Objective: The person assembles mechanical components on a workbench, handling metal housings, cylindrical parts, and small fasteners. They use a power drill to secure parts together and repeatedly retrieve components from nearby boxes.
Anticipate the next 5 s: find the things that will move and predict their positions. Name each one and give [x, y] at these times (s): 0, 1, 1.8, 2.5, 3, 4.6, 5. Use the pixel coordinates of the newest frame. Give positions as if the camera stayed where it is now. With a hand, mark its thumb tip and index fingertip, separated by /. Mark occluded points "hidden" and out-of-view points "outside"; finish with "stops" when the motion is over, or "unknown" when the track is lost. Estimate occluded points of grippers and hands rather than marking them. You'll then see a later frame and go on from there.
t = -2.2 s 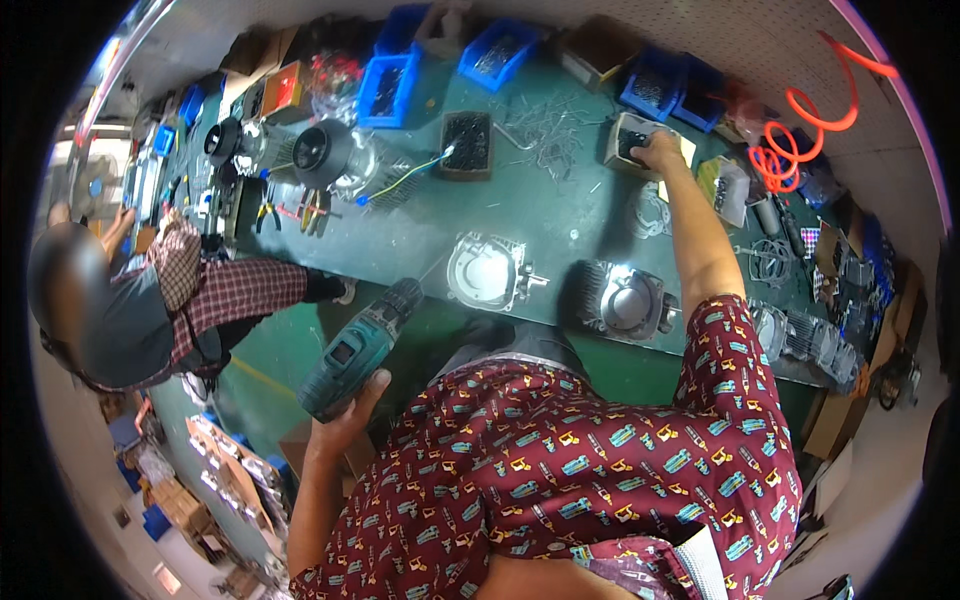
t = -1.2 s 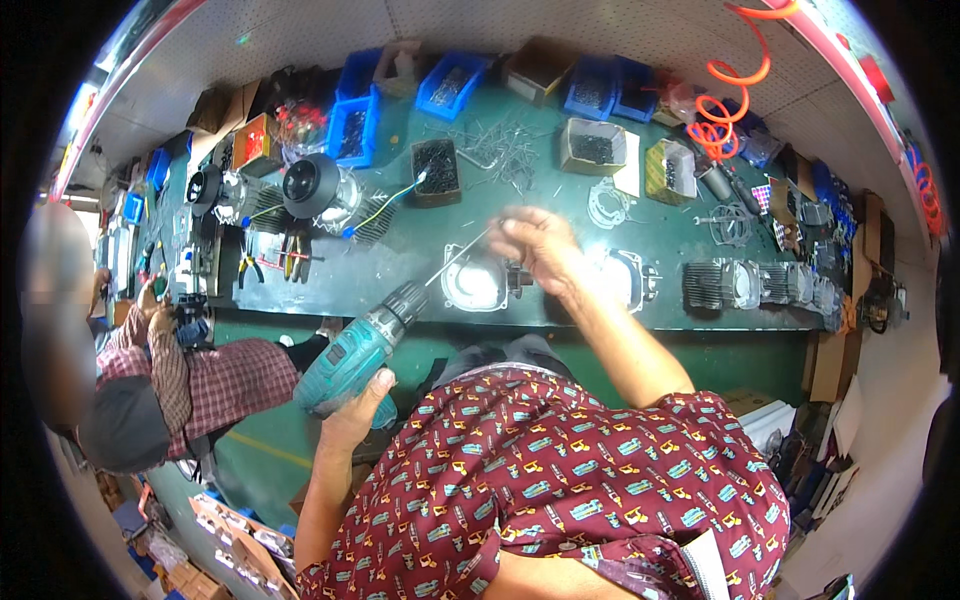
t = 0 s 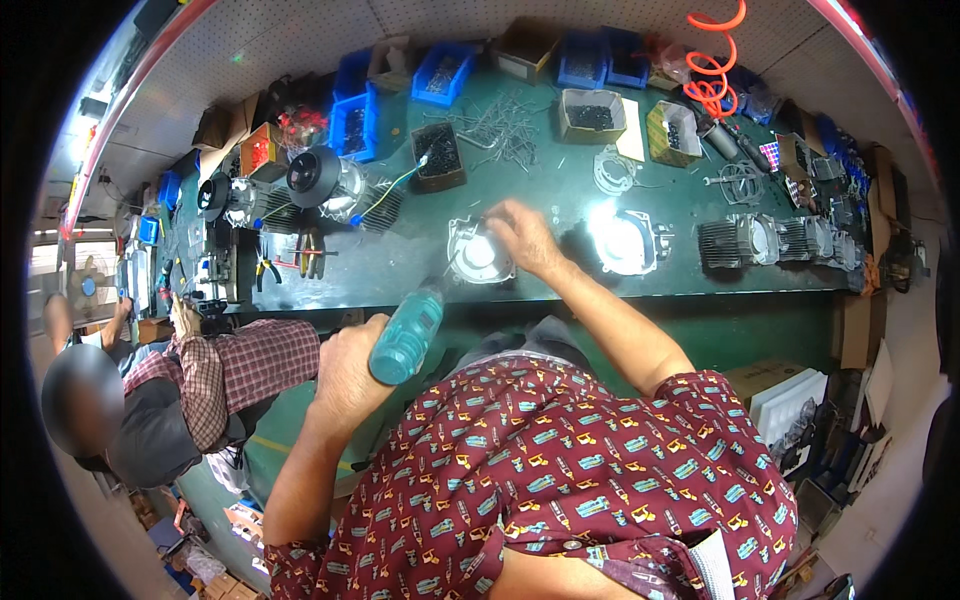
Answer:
teal cordless power drill: [408, 333] [404, 296] [365, 309] [350, 314] [342, 322] [411, 310] [417, 307]
left hand: [406, 352]/[386, 334] [411, 325]/[393, 307] [398, 332]/[391, 315] [378, 334]/[377, 320] [366, 348]/[360, 325] [416, 345]/[409, 320] [427, 337]/[412, 327]
right hand: [492, 224]/[495, 219] [484, 225]/[488, 218] [521, 199]/[517, 189] [509, 203]/[503, 199] [519, 217]/[523, 203] [496, 241]/[492, 222] [501, 240]/[496, 219]

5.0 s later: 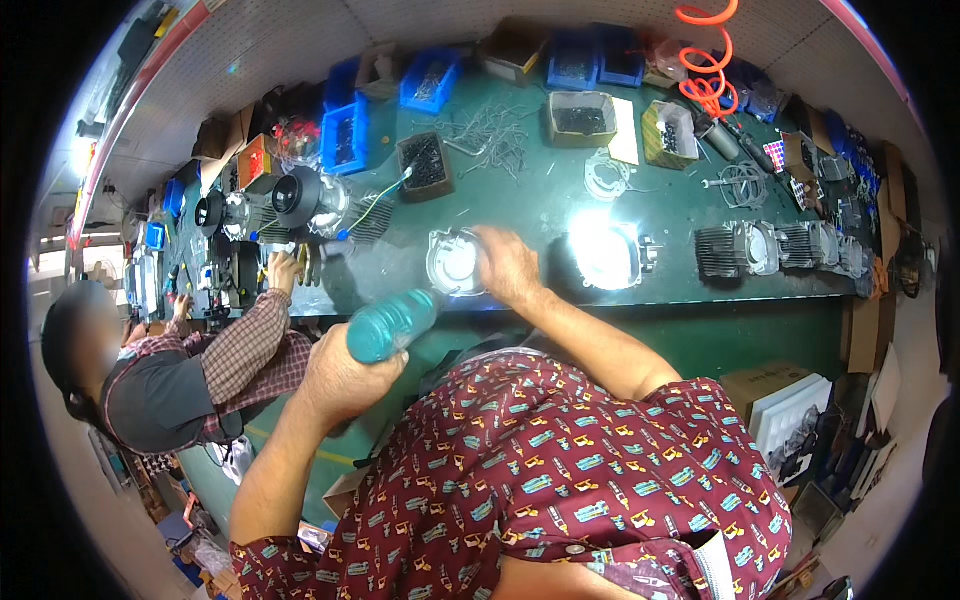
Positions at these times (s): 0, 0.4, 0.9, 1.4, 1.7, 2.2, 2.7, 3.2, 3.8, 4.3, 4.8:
teal cordless power drill: [391, 325] [372, 312] [376, 344] [379, 368] [366, 358] [343, 336] [350, 344] [344, 347] [337, 343] [359, 326] [365, 254]
left hand: [400, 355]/[388, 344] [399, 349]/[404, 314] [398, 379]/[390, 359] [410, 390]/[400, 380] [396, 377]/[387, 366] [370, 358]/[366, 342] [372, 370]/[368, 348] [368, 372]/[366, 352] [357, 365]/[353, 344] [365, 351]/[353, 334] [360, 292]/[363, 262]
right hand: [485, 251]/[481, 230] [480, 255]/[483, 228] [578, 126]/[578, 122] [571, 136]/[569, 128] [582, 98]/[582, 102] [519, 183]/[508, 182] [493, 241]/[483, 240] [495, 244]/[494, 255] [506, 214]/[502, 211] [472, 227]/[487, 225] [470, 227]/[484, 230]

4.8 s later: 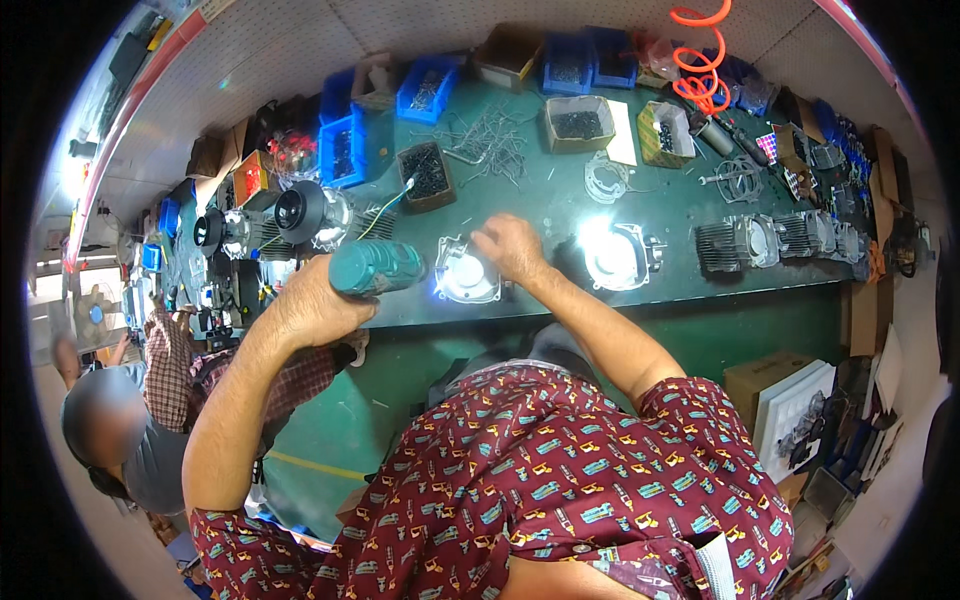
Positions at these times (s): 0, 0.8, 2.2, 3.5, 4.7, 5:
teal cordless power drill: [375, 268] [340, 293] [383, 355] [430, 338] [475, 308] [497, 291]
left hand: [373, 308]/[374, 276] [370, 328]/[361, 301] [403, 380]/[400, 353] [440, 365]/[431, 351] [438, 337]/[433, 322] [457, 329]/[449, 308]
right hand: [476, 237]/[490, 239] [515, 221]/[504, 213] [500, 289]/[514, 240] [503, 304]/[498, 250] [513, 292]/[510, 237] [508, 298]/[505, 242]

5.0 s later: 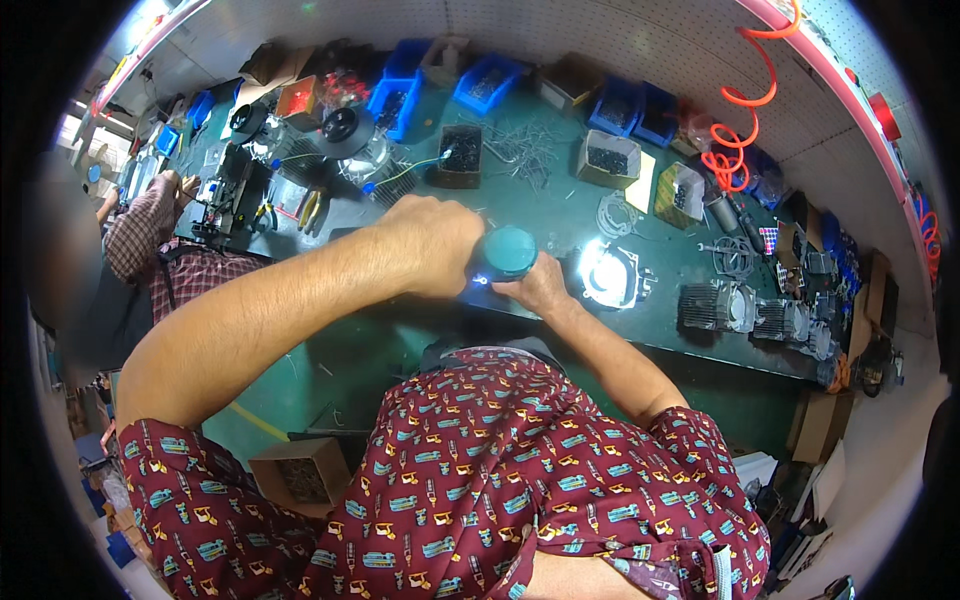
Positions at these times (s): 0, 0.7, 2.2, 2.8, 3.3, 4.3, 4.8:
teal cordless power drill: [509, 252] [499, 256] [386, 250] [409, 281] [465, 271] [495, 274] [506, 265]
left hand: [460, 274]/[458, 255] [465, 283]/[453, 264] [401, 286]/[402, 257] [423, 316]/[425, 291] [486, 310]/[480, 287] [518, 305]/[507, 299] [527, 296]/[516, 286]
right hand: [499, 285]/[513, 235] [500, 286]/[514, 236] [498, 282]/[515, 228] [580, 272]/[571, 273] [646, 252]/[637, 249] [615, 271]/[615, 249] [615, 271]/[611, 251]

